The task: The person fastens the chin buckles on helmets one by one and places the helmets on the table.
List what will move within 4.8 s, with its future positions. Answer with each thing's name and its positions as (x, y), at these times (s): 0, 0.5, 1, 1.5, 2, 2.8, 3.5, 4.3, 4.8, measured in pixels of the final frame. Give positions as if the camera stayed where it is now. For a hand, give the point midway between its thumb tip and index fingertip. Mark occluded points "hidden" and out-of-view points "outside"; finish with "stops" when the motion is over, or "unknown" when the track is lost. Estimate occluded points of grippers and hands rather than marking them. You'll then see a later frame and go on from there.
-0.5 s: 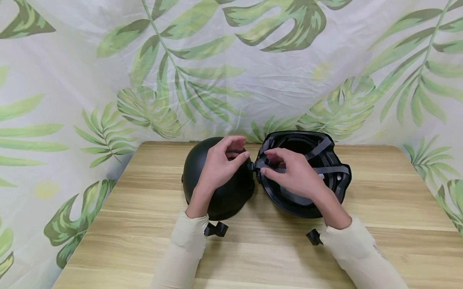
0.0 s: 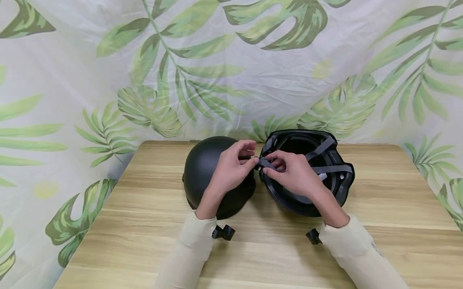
black helmet: (307, 173) (316, 169) (318, 169) (317, 170) (318, 170) (315, 169) stops
left hand: (249, 151) (259, 154) (262, 155) (263, 150) (257, 141) (268, 133) (286, 147) (286, 151) (281, 147)
right hand: (256, 164) (268, 162) (279, 162) (279, 157) (274, 161) (278, 154) (308, 149) (324, 152) (325, 148)

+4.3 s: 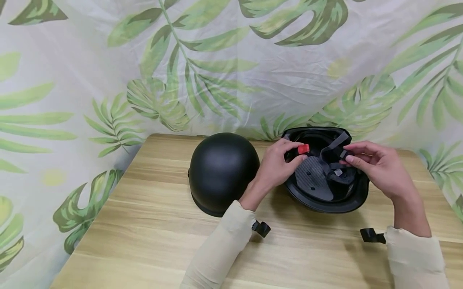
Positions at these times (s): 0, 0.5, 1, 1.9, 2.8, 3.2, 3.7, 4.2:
black helmet: (324, 169) (324, 170) (324, 171) (321, 174) (317, 175) stops
left hand: (295, 151) (291, 148) (290, 148) (302, 158) (303, 159) (303, 157) stops
right hand: (335, 154) (337, 150) (328, 155) (323, 157) (319, 157) (317, 158) stops

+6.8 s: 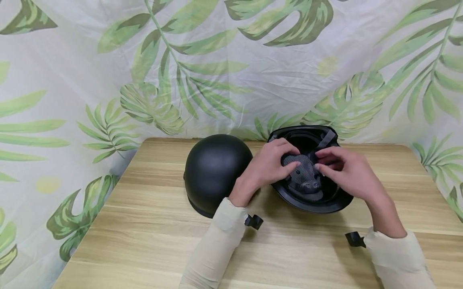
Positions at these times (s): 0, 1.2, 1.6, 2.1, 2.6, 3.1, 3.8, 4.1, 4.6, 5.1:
black helmet: (313, 169) (314, 171) (314, 170) (308, 169) (308, 168) (307, 168) (305, 167) (301, 167) (299, 166) (296, 167)
left hand: (289, 159) (267, 152) (269, 150) (269, 146) (269, 147) (274, 148) (275, 147) (276, 148) (274, 147) (272, 147)
right hand: (306, 161) (339, 166) (338, 166) (330, 170) (334, 170) (331, 172) (326, 175) (322, 178) (319, 179) (315, 184)

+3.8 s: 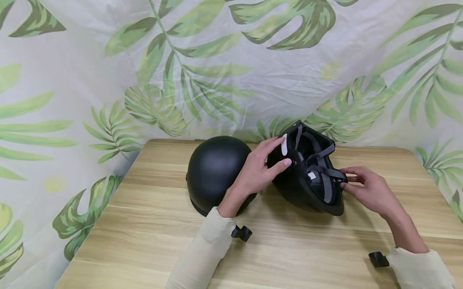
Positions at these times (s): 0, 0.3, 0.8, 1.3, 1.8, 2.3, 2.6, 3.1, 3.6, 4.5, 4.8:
black helmet: (307, 169) (303, 169) (301, 168) (298, 169) (298, 169) (297, 170) (296, 171) (296, 171) (297, 170) (299, 169) (307, 166)
right hand: (328, 177) (324, 180) (321, 181) (317, 186) (314, 187) (315, 182) (317, 165) (298, 153) (293, 154) (306, 147) (320, 140)

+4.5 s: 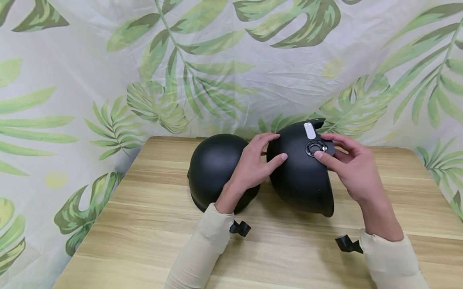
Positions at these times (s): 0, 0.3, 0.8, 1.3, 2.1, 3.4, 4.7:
black helmet: (301, 168) (309, 165) (314, 166) (316, 167) (321, 168) (324, 168) (325, 173)
right hand: (308, 146) (323, 139) (331, 140) (334, 144) (345, 147) (347, 148) (346, 151)

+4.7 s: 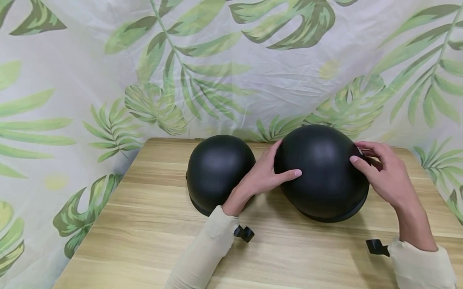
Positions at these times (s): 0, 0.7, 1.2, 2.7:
black helmet: (322, 173) (322, 175) (324, 179) (322, 185)
right hand: (343, 151) (342, 152) (343, 153) (335, 162)

